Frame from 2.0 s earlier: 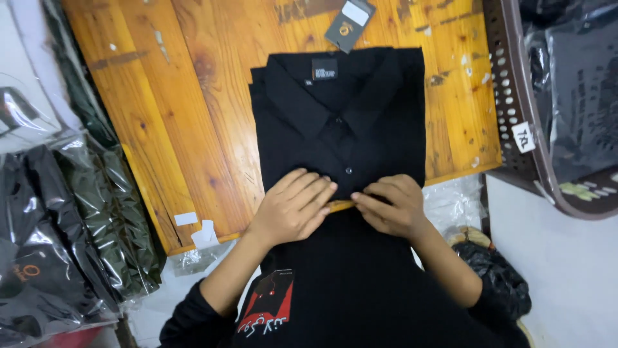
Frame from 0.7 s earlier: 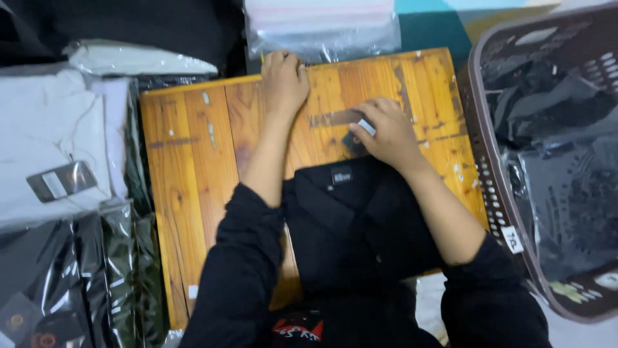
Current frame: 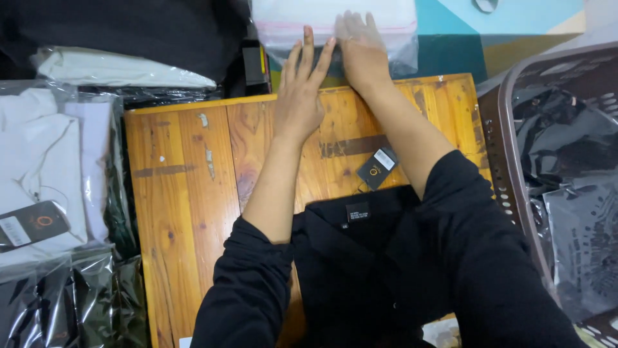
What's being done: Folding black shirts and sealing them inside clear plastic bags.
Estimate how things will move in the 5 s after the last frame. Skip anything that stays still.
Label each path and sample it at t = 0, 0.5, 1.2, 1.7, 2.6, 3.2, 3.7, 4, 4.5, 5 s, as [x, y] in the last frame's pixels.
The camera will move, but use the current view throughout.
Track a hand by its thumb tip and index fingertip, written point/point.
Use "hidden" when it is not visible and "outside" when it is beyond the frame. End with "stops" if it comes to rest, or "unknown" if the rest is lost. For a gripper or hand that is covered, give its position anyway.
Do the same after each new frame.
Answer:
clear plastic bag: [333, 24] [338, 34] [346, 44] [465, 146] [489, 236] [496, 238] [483, 222] [483, 212] [381, 212] [272, 255]
clear plastic bag: hidden hidden hidden [374, 157] [351, 130] [369, 131] [356, 18] [352, 33] stops
left hand: [302, 94]/[332, 40] [302, 90]/[322, 41] [351, 92]/[331, 61] [349, 103]/[326, 48] [288, 115]/[288, 107] [345, 29]/outside outside [410, 195]/[446, 163] [314, 187]/[322, 184] [318, 294]/[334, 279]
right hand: [342, 39]/[338, 15] [353, 64]/[350, 58] [396, 96]/[396, 92] [597, 203]/[579, 197] [548, 340]/[542, 337] [561, 347]/[551, 342] [534, 333]/[525, 330] [539, 331]/[527, 324] [487, 345]/[476, 339] [376, 293]/[379, 292]

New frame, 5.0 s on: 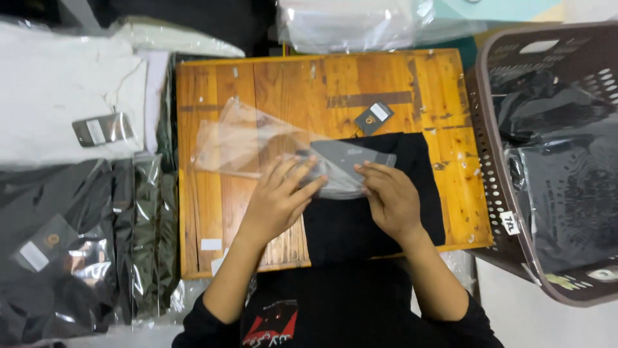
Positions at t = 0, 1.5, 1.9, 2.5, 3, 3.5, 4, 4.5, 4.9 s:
folded black collared shirt with tag: [369, 201] [369, 201] [371, 197] [419, 214] [394, 205] [407, 190] stops
clear plastic bag: [280, 153] [258, 146] [260, 138] [260, 132] [253, 124] [253, 130] [251, 123] stops
left hand: [314, 196]/[327, 177] [308, 244]/[290, 210] [331, 206]/[315, 166] [309, 190]/[308, 166] [304, 177]/[293, 155] stops
right hand: [359, 184]/[361, 185] [415, 182]/[452, 162] [411, 162]/[419, 166] [460, 182]/[470, 155] [417, 159]/[411, 135] [356, 149]/[342, 116] [405, 145]/[408, 140] [433, 209]/[438, 202] [452, 136]/[458, 130]

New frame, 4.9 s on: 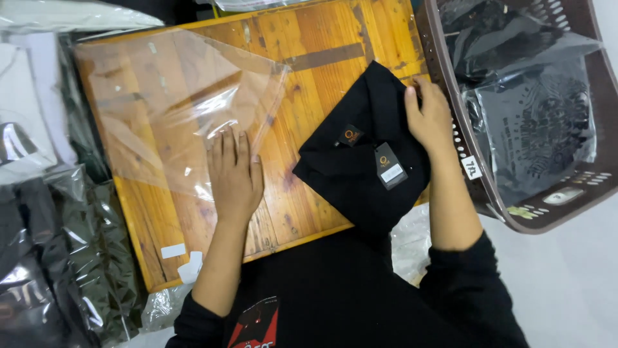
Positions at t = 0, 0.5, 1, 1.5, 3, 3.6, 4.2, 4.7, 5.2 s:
folded black collared shirt with tag: [369, 150] [364, 158] [364, 158] [365, 163] [365, 163] [365, 163] [365, 163] [365, 163] [357, 163]
clear plastic bag: [182, 111] [199, 111] [199, 106] [218, 100] [264, 136] [285, 135] [220, 118] [200, 116] [191, 113]
left hand: [256, 157]/[244, 133] [272, 166]/[259, 142] [253, 160]/[255, 143] [285, 149]/[268, 127] [215, 202]/[167, 183] [307, 194]/[295, 158] [150, 154]/[126, 157] [298, 161]/[273, 123] [271, 144]/[271, 122]
right hand: [409, 87]/[415, 80] [374, 98]/[368, 93] [352, 125]/[359, 96] [271, 156]/[276, 98] [282, 137]/[265, 135] [273, 145]/[266, 142] [307, 119]/[275, 117] [329, 125]/[301, 86] [376, 74]/[351, 89]

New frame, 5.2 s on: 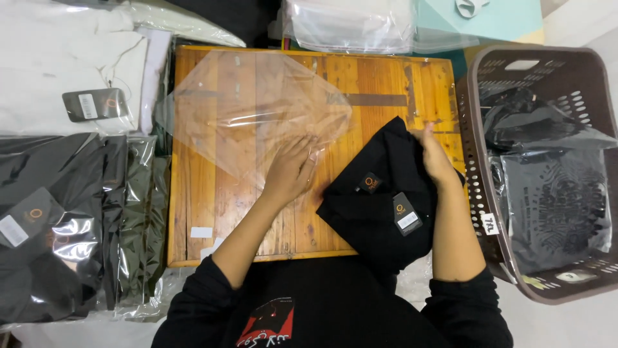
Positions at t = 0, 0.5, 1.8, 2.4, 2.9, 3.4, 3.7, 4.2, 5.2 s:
folded black collared shirt with tag: [386, 193] [373, 204] [371, 172] [370, 169] [365, 169] [361, 165] [360, 166] [356, 164] [349, 169]
clear plastic bag: [256, 116] [263, 114] [279, 122] [280, 120] [278, 114] stops
left hand: [315, 157]/[319, 140] [324, 155]/[328, 134] [299, 220]/[301, 194] [297, 201]/[295, 200] [290, 198]/[288, 201] [293, 201]/[292, 206] [291, 197]/[290, 194] [292, 197]/[294, 195] [289, 180]/[266, 164]
right hand: [420, 120]/[392, 130] [352, 166]/[353, 146] [313, 236]/[321, 208] [321, 204]/[323, 194] [307, 208]/[304, 197] [297, 198]/[299, 183] [299, 200]/[301, 185] [321, 215]/[318, 185] [371, 106]/[371, 94]

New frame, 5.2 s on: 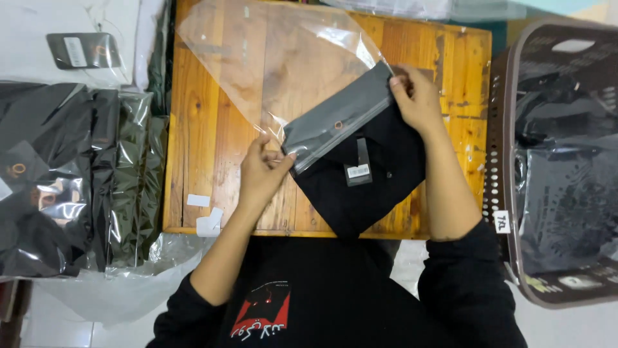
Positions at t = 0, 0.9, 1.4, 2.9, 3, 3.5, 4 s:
folded black collared shirt with tag: [360, 150] [344, 182] [348, 183] [360, 136] [360, 136] [359, 138] [360, 122]
clear plastic bag: [290, 77] [353, 91] [361, 114] [369, 93] [369, 93] [368, 91] [363, 83]
left hand: [294, 156]/[270, 136] [290, 140]/[277, 149] [290, 173]/[281, 187] [311, 150]/[277, 96] [314, 176]/[297, 118] [298, 142]/[292, 133] [298, 147]/[290, 145]
right hand: [393, 80]/[395, 66] [416, 149]/[409, 150] [411, 194]/[409, 191] [422, 161]/[457, 140] [399, 173]/[411, 159] [301, 197]/[293, 172] [314, 159]/[314, 131]

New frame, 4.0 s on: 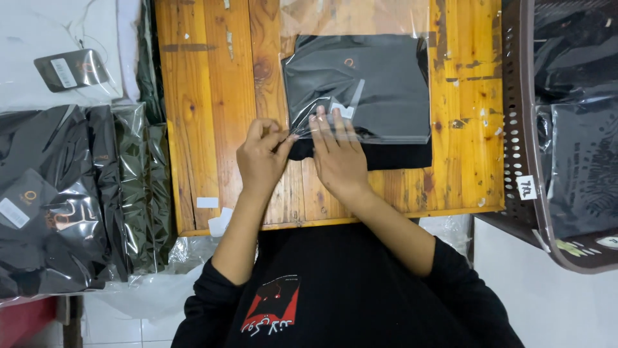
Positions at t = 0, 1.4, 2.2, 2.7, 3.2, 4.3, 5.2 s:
folded black collared shirt with tag: [357, 102] [356, 191] [370, 136] [373, 136] [371, 137] [358, 183] [371, 112]
clear plastic bag: [355, 58] [362, 147] [368, 109] [370, 109] [366, 101] [358, 148] [371, 100]
left hand: [296, 136]/[288, 135] [302, 214]/[309, 191] [333, 190]/[314, 173] [320, 216]/[336, 178] [320, 204]/[318, 180] [307, 200]/[301, 166] [329, 147]/[321, 132]
right hand: [315, 146]/[310, 118] [419, 224]/[422, 201] [416, 186]/[450, 180] [370, 192]/[389, 176] [379, 194]/[430, 168] [420, 212]/[428, 190] [432, 151]/[435, 140]

